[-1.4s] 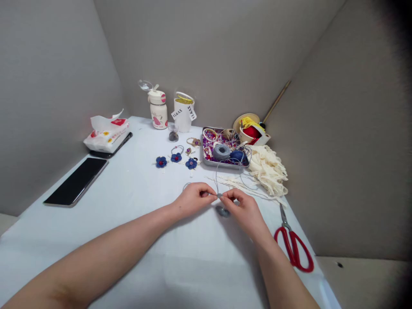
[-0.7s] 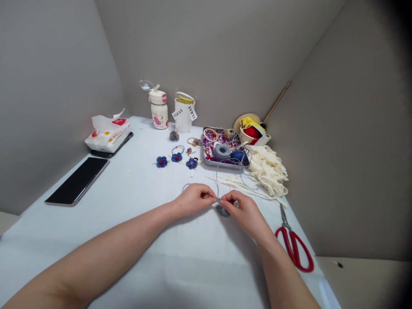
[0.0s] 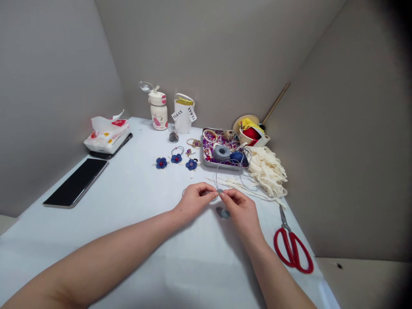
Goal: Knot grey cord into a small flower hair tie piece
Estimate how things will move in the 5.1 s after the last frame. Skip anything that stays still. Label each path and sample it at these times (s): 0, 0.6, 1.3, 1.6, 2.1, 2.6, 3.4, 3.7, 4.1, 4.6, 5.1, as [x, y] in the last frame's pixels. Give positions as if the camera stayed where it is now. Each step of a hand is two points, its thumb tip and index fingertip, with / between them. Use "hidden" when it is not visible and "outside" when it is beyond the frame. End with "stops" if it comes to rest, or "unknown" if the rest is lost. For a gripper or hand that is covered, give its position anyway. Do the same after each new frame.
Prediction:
grey cord with small coiled petal: [220, 191] [220, 197] [219, 203] [219, 190] [221, 191] [222, 193] [220, 194] [219, 192] [221, 194] [219, 202] [218, 189]
left hand: [219, 194]/[218, 196] [217, 199]/[217, 200] [214, 203]/[216, 206] [217, 192]/[216, 194] [219, 194]/[217, 195] [218, 196]/[218, 197] [216, 197]/[216, 198] [217, 193]/[216, 195] [218, 197]/[217, 197] [215, 202]/[216, 204] [217, 191]/[215, 194]
right hand: [221, 194]/[221, 196] [223, 198]/[224, 202] [224, 204]/[224, 209] [224, 195]/[223, 195] [222, 194]/[222, 196] [225, 195]/[225, 199] [224, 199]/[222, 197] [221, 196]/[220, 195] [223, 195]/[223, 199] [223, 202]/[222, 207] [221, 196]/[220, 195]

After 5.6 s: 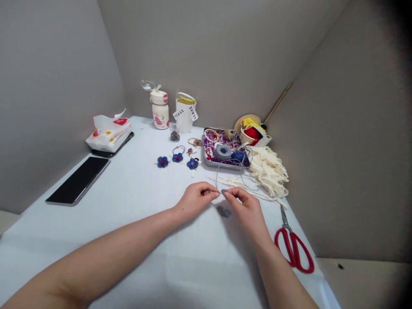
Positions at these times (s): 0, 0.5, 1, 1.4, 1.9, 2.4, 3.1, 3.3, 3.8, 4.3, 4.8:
grey cord with small coiled petal: [223, 191] [221, 197] [220, 204] [220, 188] [222, 192] [220, 200] [219, 189] [221, 191] [221, 193] [220, 199] [220, 193]
left hand: [220, 195]/[219, 196] [216, 199]/[219, 201] [215, 204]/[218, 207] [218, 191]/[217, 193] [220, 196]/[220, 197] [214, 201]/[217, 202] [219, 191]/[217, 194] [219, 192]/[218, 195] [218, 196]/[218, 198] [216, 199]/[218, 202] [217, 193]/[217, 196]
right hand: [227, 192]/[226, 196] [225, 198]/[225, 203] [226, 202]/[224, 208] [224, 194]/[223, 191] [225, 194]/[225, 197] [225, 201]/[224, 205] [225, 194]/[223, 193] [222, 194]/[222, 194] [224, 194]/[224, 198] [225, 200]/[224, 205] [224, 198]/[223, 196]

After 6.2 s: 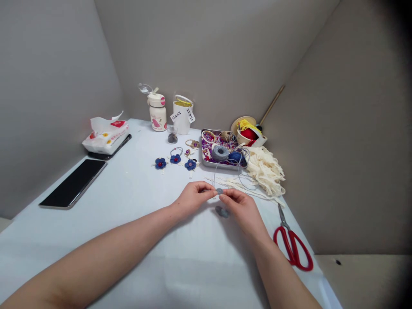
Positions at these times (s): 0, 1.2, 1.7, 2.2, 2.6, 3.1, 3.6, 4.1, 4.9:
right hand: [219, 195]/[220, 195] [223, 198]/[222, 203] [224, 196]/[221, 198] [221, 193]/[221, 193] [224, 193]/[225, 197] [223, 198]/[223, 203] [223, 199]/[223, 204] [224, 197]/[222, 198] [224, 193]/[225, 197]

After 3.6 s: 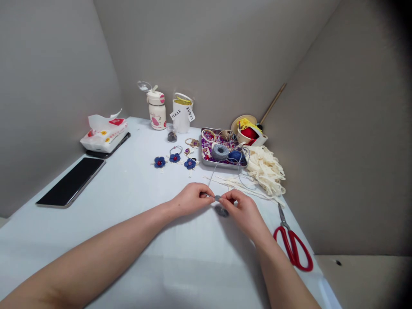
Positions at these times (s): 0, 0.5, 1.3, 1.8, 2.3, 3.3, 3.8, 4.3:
grey cord with small coiled petal: [218, 198] [218, 195] [220, 191] [217, 198] [217, 197] [224, 187] [221, 192] [220, 195]
right hand: [222, 199]/[223, 204] [223, 197]/[222, 197] [224, 193]/[224, 197] [223, 199]/[222, 204] [223, 198]/[222, 202] [225, 191]/[226, 194] [223, 195]/[225, 199] [222, 198]/[224, 202]

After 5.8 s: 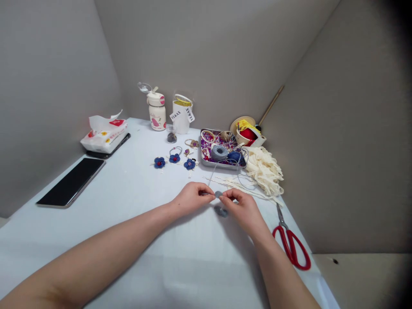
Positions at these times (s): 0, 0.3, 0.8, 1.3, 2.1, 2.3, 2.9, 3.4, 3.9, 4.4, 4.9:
grey cord with small coiled petal: [218, 194] [218, 197] [216, 185] [219, 189] [217, 194] [216, 193] [217, 197] stops
left hand: [215, 197]/[215, 199] [215, 199]/[215, 201] [217, 189]/[215, 193] [215, 189]/[216, 184] [219, 193]/[217, 194] [218, 191]/[216, 192] [217, 196]/[220, 198] [215, 197]/[217, 199] [216, 191]/[216, 194] [217, 192]/[217, 192] [217, 197]/[217, 198]
right hand: [221, 196]/[222, 200] [220, 199]/[222, 204] [222, 192]/[222, 191] [223, 193]/[224, 198] [221, 196]/[221, 200] [220, 195]/[220, 198] [221, 198]/[221, 203] [220, 199]/[219, 204] [218, 195]/[218, 199] [219, 194]/[219, 200] [219, 199]/[218, 203]

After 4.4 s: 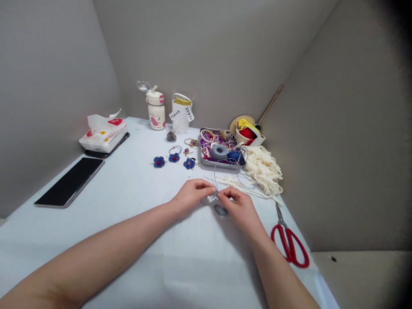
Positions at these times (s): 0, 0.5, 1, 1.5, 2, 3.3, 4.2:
grey cord with small coiled petal: [216, 193] [216, 196] [210, 193] [209, 193] [209, 191] [206, 185] [209, 187]
red-handled scissors: [286, 235] [286, 235] [286, 235] [285, 236] [276, 252] [273, 221] [288, 232]
left hand: [217, 191]/[216, 191] [217, 196]/[217, 198] [214, 191]/[213, 192] [212, 190]/[211, 191] [212, 189]/[211, 190] [208, 181]/[207, 182] [210, 185]/[210, 186]
right hand: [219, 194]/[218, 199] [219, 198]/[218, 202] [237, 189]/[236, 187] [283, 240]/[291, 251] [269, 254]/[265, 248] [262, 219]/[272, 228] [220, 193]/[217, 197]

